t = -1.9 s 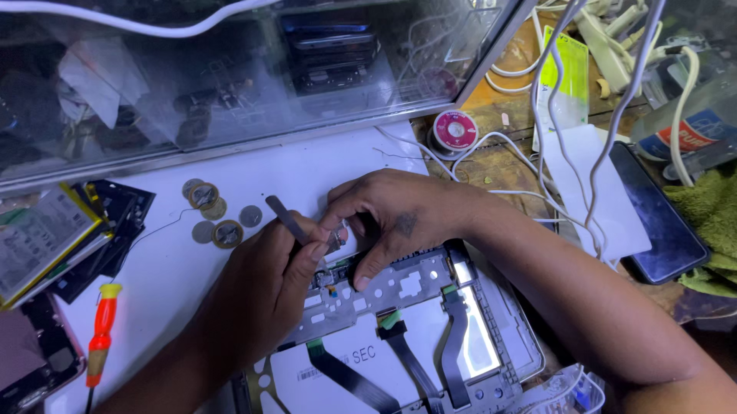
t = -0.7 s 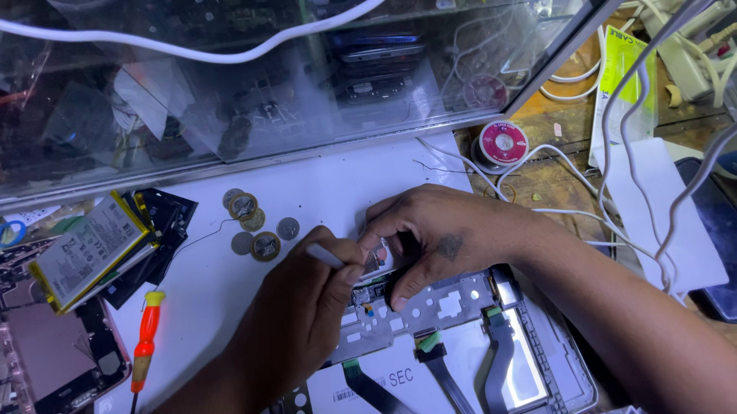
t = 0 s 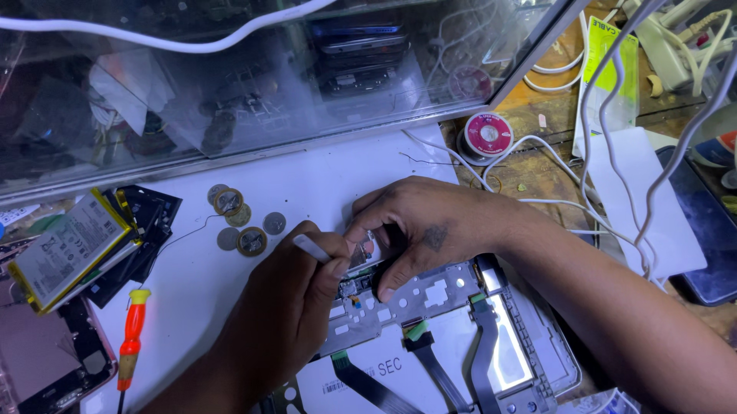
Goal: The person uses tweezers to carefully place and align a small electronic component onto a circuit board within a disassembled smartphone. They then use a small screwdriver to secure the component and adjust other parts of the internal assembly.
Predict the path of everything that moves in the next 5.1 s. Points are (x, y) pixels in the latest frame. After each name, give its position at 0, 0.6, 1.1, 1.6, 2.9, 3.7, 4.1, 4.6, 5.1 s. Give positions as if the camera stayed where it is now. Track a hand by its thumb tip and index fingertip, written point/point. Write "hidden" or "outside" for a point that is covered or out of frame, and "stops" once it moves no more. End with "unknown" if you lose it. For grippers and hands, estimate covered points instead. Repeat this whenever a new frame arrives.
metal tweezers: (320, 254) (318, 257) (316, 256) (326, 258) (301, 265) (304, 255) stops
left hand: (340, 264)/(338, 260) (339, 267)/(337, 260) (337, 264)/(337, 260) (347, 272)/(345, 265) (338, 268)/(334, 277) stops
right hand: (386, 303)/(345, 262) (385, 306)/(351, 262) (384, 306)/(345, 260) (385, 306)/(346, 265) (377, 271)/(354, 262) (379, 298)/(359, 267) stops

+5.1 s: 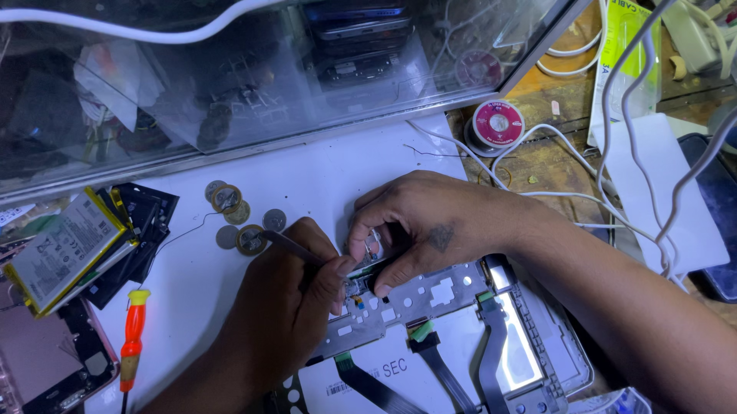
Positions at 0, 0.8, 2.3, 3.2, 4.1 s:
metal tweezers: (302, 252) (304, 254) (308, 266) (292, 246) (293, 245)
left hand: (345, 259)/(329, 271) (343, 259)/(330, 271) (347, 272)/(329, 280) (340, 262)/(326, 258) (333, 251)/(314, 256)
right hand: (381, 297)/(356, 264) (381, 296)/(356, 263) (380, 298)/(357, 263) (386, 299)/(370, 257) (386, 297)/(368, 257)

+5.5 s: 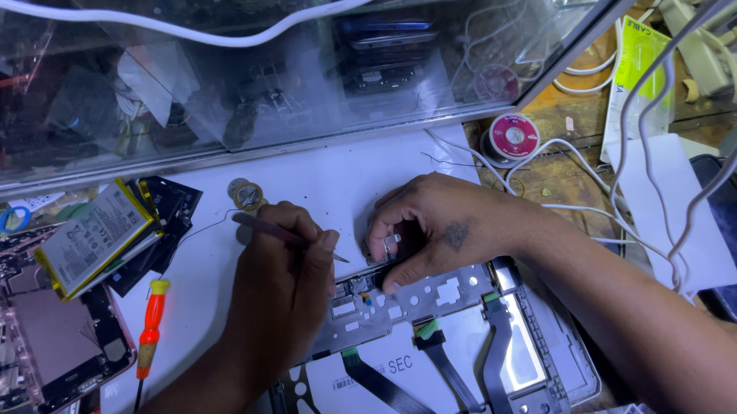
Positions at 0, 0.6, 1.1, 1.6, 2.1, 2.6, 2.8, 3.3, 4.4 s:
metal tweezers: (290, 237) (277, 233) (271, 235) (310, 244) (319, 248) (327, 256) (328, 261) (327, 254) (327, 253)
small perforated metal component: (390, 244) (368, 254) (366, 239) (374, 242) (375, 243) stops
left hand: (331, 239)/(313, 237) (319, 233)/(300, 230) (314, 232)/(296, 229) (345, 260)/(328, 255) (353, 265)/(337, 257) (365, 273)/(346, 272) stops
right hand: (394, 294)/(386, 262) (358, 302)/(388, 264) (354, 296)/(371, 252) (357, 268)/(381, 251) (362, 268)/(380, 251) (365, 273)/(378, 249) stops

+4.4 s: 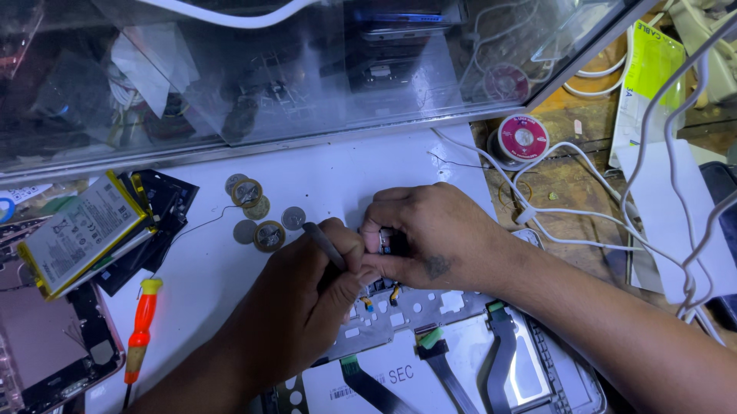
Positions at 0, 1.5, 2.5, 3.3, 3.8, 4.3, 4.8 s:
metal tweezers: (329, 250) (327, 250) (327, 246) (277, 214) (256, 215) (229, 206) (240, 203)
small perforated metal component: (383, 240) (383, 239) (387, 237) (372, 233) (352, 238) (355, 263) (359, 300)
left hand: (370, 272)/(352, 274) (367, 265)/(350, 274) (365, 266)/(348, 276) (309, 208)/(295, 210) (282, 200)/(274, 208) (268, 192)/(253, 195) (279, 192)/(264, 195)
right hand: (367, 275)/(379, 248) (370, 268)/(383, 249) (371, 268)/(385, 247) (368, 267)/(371, 235) (377, 250)/(345, 216) (375, 275)/(348, 248) (361, 305)/(370, 295)

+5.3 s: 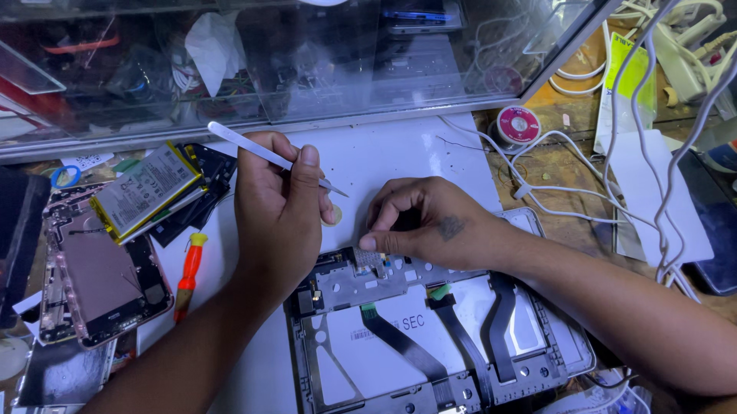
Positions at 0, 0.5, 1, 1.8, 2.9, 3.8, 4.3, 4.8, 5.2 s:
metal tweezers: (279, 160) (282, 161) (283, 163) (285, 164) (274, 163) (329, 216) (328, 220) (314, 201) (314, 220)
small perforated metal component: (367, 254) (366, 260) (365, 260) (364, 258) (377, 244) (356, 259) (357, 257) (345, 237) (355, 251)
left hand: (311, 150)/(297, 154) (316, 153)/(301, 157) (319, 158)/(304, 160) (320, 159)/(305, 161) (309, 158)/(292, 158) (342, 242)/(331, 244) (343, 241)/(331, 254) (324, 226)/(316, 243) (335, 250)/(326, 250)
right hand: (366, 248)/(376, 252) (366, 259)/(384, 251) (376, 281)/(364, 253) (365, 265)/(366, 248) (384, 243)/(363, 242) (371, 260)/(369, 250) (364, 246)/(364, 249) (365, 243)/(360, 240) (366, 244)/(365, 244)

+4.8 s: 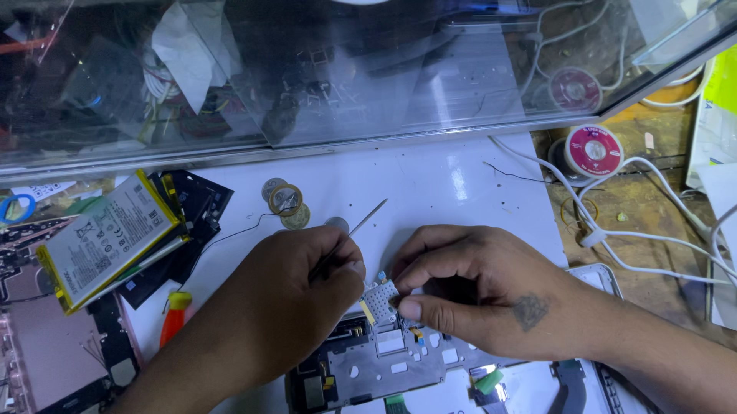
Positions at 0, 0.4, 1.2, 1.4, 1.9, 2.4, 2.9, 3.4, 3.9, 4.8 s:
metal tweezers: (340, 243) (341, 272) (367, 275) (366, 276) (368, 282) (363, 280) (355, 283) (365, 284) stops
small perforated metal component: (380, 302) (391, 316) (393, 330) (395, 329) (396, 333) (392, 332) (388, 328) (392, 328) (392, 325) (396, 334)
left hand: (352, 277)/(341, 295) (366, 315)/(354, 311) (382, 322)/(354, 321) (381, 319)/(355, 318) (385, 318)/(347, 319) (371, 321)/(345, 316) (368, 350)/(352, 317) (379, 359)/(365, 314) (379, 340)/(362, 313) (386, 321)/(353, 313)
right hand: (408, 317)/(399, 304) (406, 311)/(403, 304) (412, 321)/(407, 306) (410, 321)/(402, 304) (413, 329)/(405, 311) (409, 339)/(405, 314) (403, 343)/(379, 302) (405, 321)/(388, 301) (410, 337)/(395, 320) (408, 340)/(398, 319)

